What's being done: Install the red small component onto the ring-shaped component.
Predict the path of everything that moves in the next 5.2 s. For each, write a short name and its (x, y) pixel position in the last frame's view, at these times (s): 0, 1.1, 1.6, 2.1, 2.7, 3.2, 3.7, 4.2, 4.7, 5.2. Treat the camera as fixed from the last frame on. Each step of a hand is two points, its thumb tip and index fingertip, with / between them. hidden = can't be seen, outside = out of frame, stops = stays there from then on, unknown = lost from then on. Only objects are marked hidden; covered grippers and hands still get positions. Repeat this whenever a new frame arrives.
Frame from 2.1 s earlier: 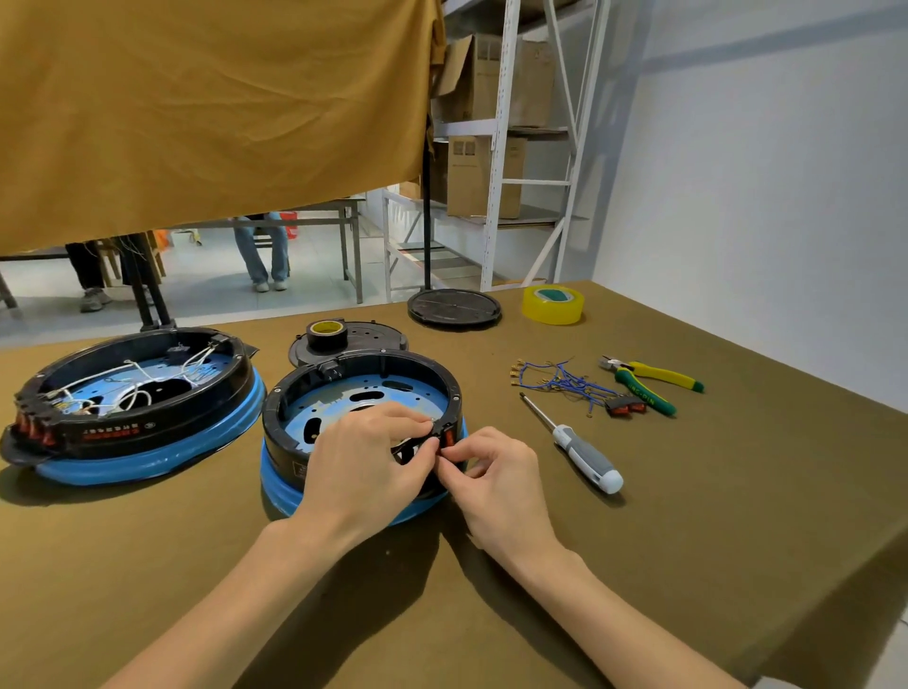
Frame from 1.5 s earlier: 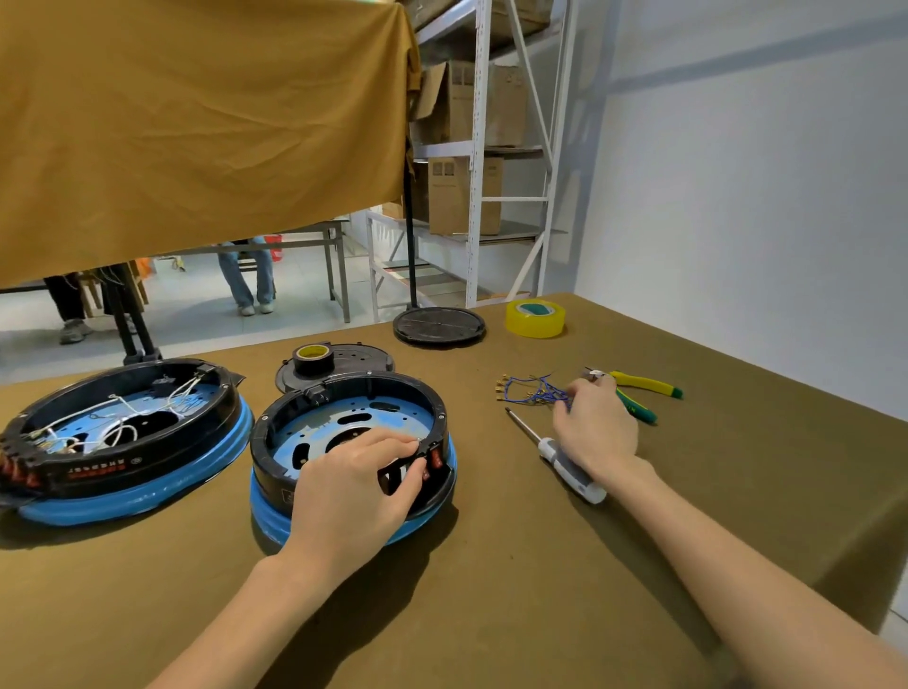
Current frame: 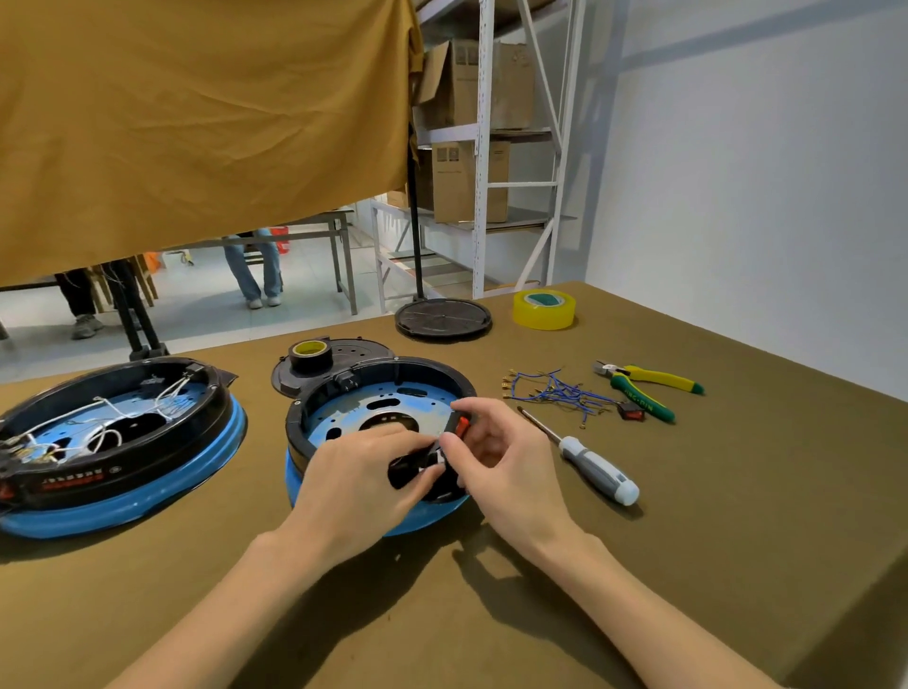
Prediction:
black and blue ring-shaped housing: (380, 438) (404, 429) (405, 428) (404, 428) (397, 431) (395, 433) stops
small red and black rocker switch: (458, 425) (439, 442) (438, 440) (457, 453) (463, 447) (459, 451) stops
left hand: (439, 472)/(442, 441) (432, 452)/(432, 430) (428, 450)/(431, 429) (442, 460)/(445, 437) (446, 462)/(445, 437) (452, 451)/(446, 433) (456, 437)/(456, 424) (454, 430)/(458, 427) (464, 426)/(448, 403) (460, 421)/(459, 435)
right hand: (444, 434)/(451, 401) (425, 460)/(440, 433) (435, 453)/(442, 428) (454, 456)/(451, 434) (461, 453)/(460, 434) (459, 455)/(456, 434) (458, 460)/(450, 431) (456, 457)/(464, 434) (453, 456)/(450, 447) (452, 454)/(448, 444)

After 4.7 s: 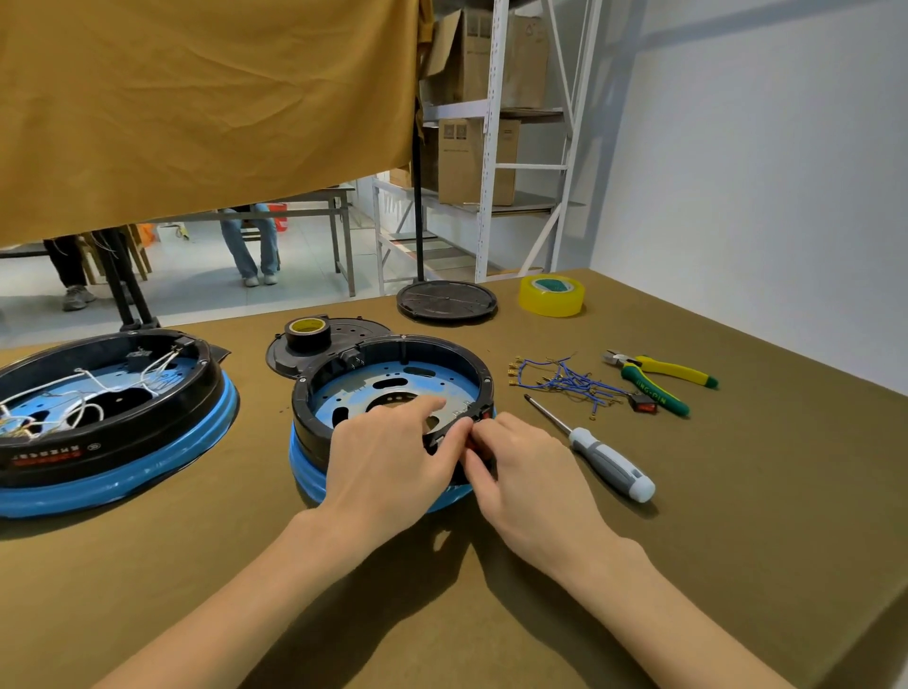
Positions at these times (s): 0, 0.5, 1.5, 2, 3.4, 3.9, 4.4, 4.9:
black and blue ring-shaped housing: (393, 418) (392, 421) (386, 423) (375, 435) (348, 435) stops
small red and black rocker switch: (470, 442) (469, 442) (462, 441) (467, 448) (459, 426) (462, 434) (451, 439) (440, 446)
left hand: (474, 413)/(455, 388) (470, 408)/(466, 422) (428, 396)/(399, 448) (454, 434)/(452, 455) (423, 430)/(403, 469) (429, 420)/(428, 436) (406, 417)/(432, 418) (417, 424)/(439, 424)
right hand: (460, 444)/(456, 435) (459, 442)/(454, 431) (451, 446)/(459, 451) (457, 457)/(467, 458) (468, 429)/(461, 422) (475, 433)/(444, 433) (458, 452)/(454, 433) (440, 455)/(435, 435)

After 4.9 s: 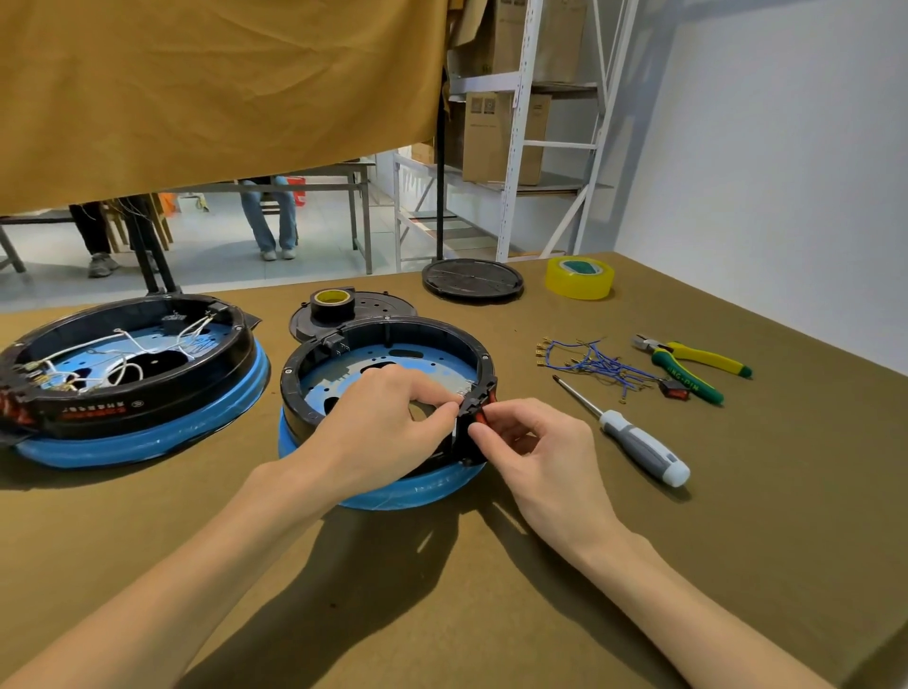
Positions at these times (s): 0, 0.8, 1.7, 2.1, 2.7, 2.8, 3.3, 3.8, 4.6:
black and blue ring-shaped housing: (387, 406) (386, 407) (386, 408) (387, 407) (387, 409) (384, 411) (384, 411) (385, 412) (425, 399)
left hand: (453, 397)/(474, 398) (472, 406)/(475, 396) (473, 400)/(468, 382) (475, 403)/(467, 390) (476, 413)/(477, 379) (469, 417)/(461, 379) (476, 418)/(465, 392) (484, 415)/(471, 377) (531, 389)/(498, 380)
right hand: (475, 429)/(471, 409) (470, 431)/(470, 417) (476, 432)/(470, 425) (476, 432)/(470, 422) (493, 394)/(488, 348) (479, 404)/(461, 365) (475, 418)/(457, 390) (480, 404)/(459, 386) (684, 392)/(676, 382)

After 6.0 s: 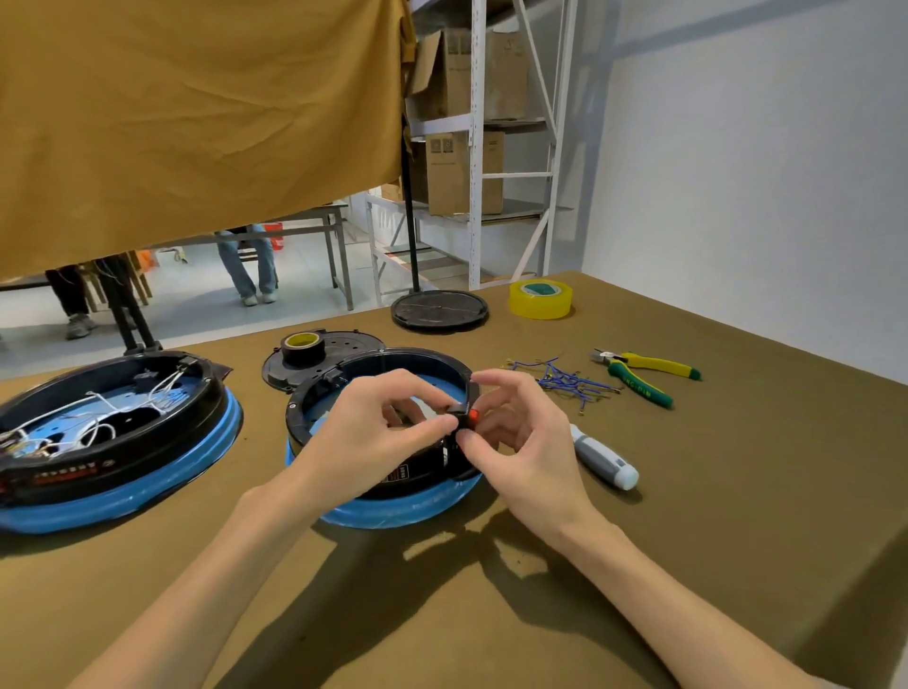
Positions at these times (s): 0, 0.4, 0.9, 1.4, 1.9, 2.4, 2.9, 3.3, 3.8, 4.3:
small red and black rocker switch: (467, 416) (471, 426) (479, 431) (466, 453) (456, 452) (454, 452) (457, 451) (451, 451) stops
left hand: (452, 417)/(458, 401) (461, 432)/(467, 410) (453, 435)/(475, 406) (445, 454)/(465, 411) (444, 456)/(463, 407) (442, 455)/(461, 407) (450, 430)/(458, 413) (447, 428)/(462, 415) (448, 427)/(452, 401) (453, 433)/(440, 418)
right hand: (458, 432)/(471, 376) (473, 414)/(467, 386) (462, 433)/(475, 398) (455, 456)/(456, 432) (451, 459)/(450, 432) (452, 460)/(447, 429) (458, 458)/(450, 440) (453, 459)/(452, 452) stops

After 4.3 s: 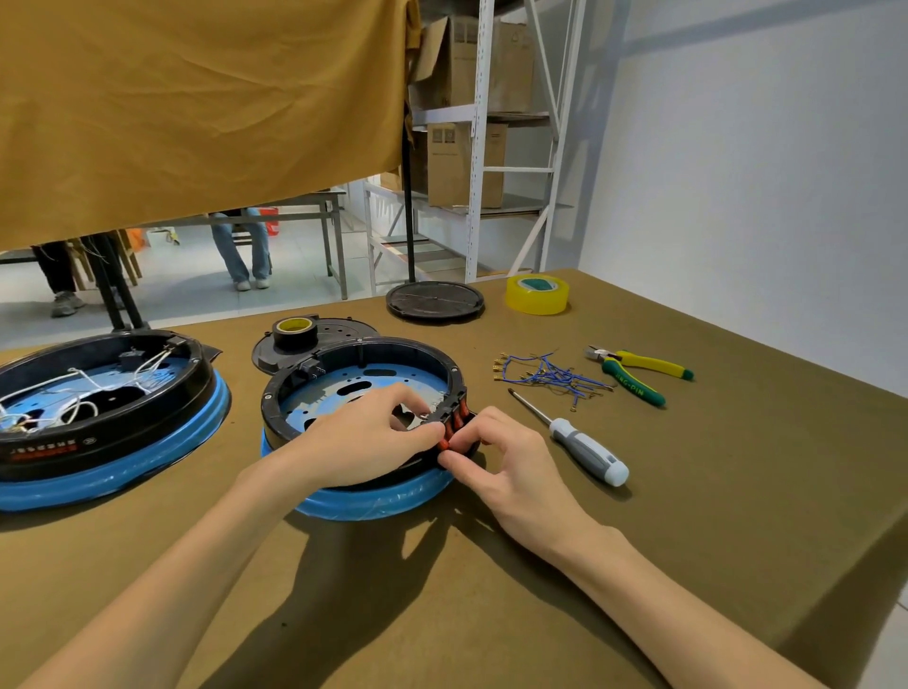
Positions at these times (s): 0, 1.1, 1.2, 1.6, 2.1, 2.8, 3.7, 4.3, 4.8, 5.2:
small red and black rocker switch: (441, 443) (435, 448) (434, 450) (432, 454) (432, 451) (423, 451) (423, 450) (429, 460) stops
left hand: (444, 423)/(432, 409) (441, 421)/(436, 416) (440, 423)/(435, 420) (440, 423)/(433, 420) (440, 423)/(436, 417) (422, 391)/(415, 428) (403, 415)/(395, 434) (415, 413)/(419, 431) (423, 411)/(415, 433) (429, 435)/(428, 426)
right hand: (444, 453)/(442, 448) (440, 457)/(431, 444) (438, 458)/(429, 446) (435, 466)/(428, 455) (435, 463)/(423, 454) (425, 462)/(418, 457) (415, 466)/(416, 456) (419, 479)/(427, 477) (422, 470)/(424, 455) (435, 463)/(429, 443)

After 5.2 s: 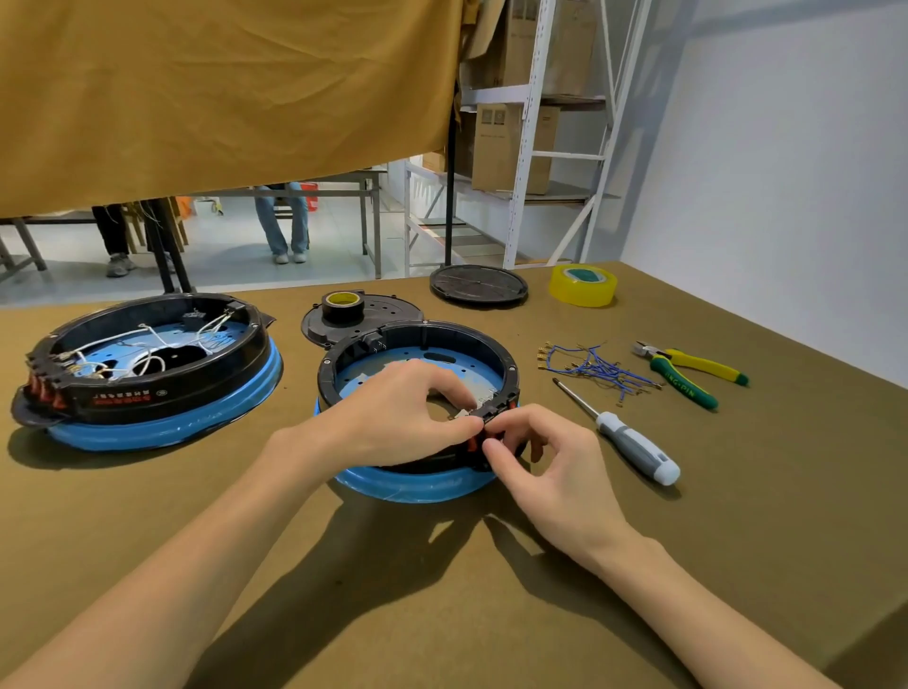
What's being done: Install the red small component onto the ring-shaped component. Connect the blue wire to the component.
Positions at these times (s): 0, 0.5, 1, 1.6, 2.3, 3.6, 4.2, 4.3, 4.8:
black and blue ring-shaped housing: (417, 406) (417, 406) (424, 405) (425, 408) (427, 417) (445, 438) stops
small red and black rocker switch: (474, 442) hidden hidden hidden hidden (528, 468) stops
blue wire with brass terminals: hidden hidden hidden hidden hidden (588, 340) (590, 287) (589, 286) (500, 308)
left hand: (483, 416)/(479, 407) (492, 428)/(484, 390) (492, 427)/(475, 397) (496, 426)/(486, 416) (515, 438)/(489, 423) (480, 416)/(478, 423) (478, 413)/(478, 422) (477, 412)/(478, 421) (447, 315)/(451, 320)
right hand: (487, 444)/(482, 423) (490, 417)/(482, 395) (492, 423)/(490, 391) (494, 416)/(490, 395) (509, 401)/(498, 376) (608, 346)/(603, 368) (626, 309)/(602, 317) (622, 309)/(599, 317) (536, 327)/(514, 334)

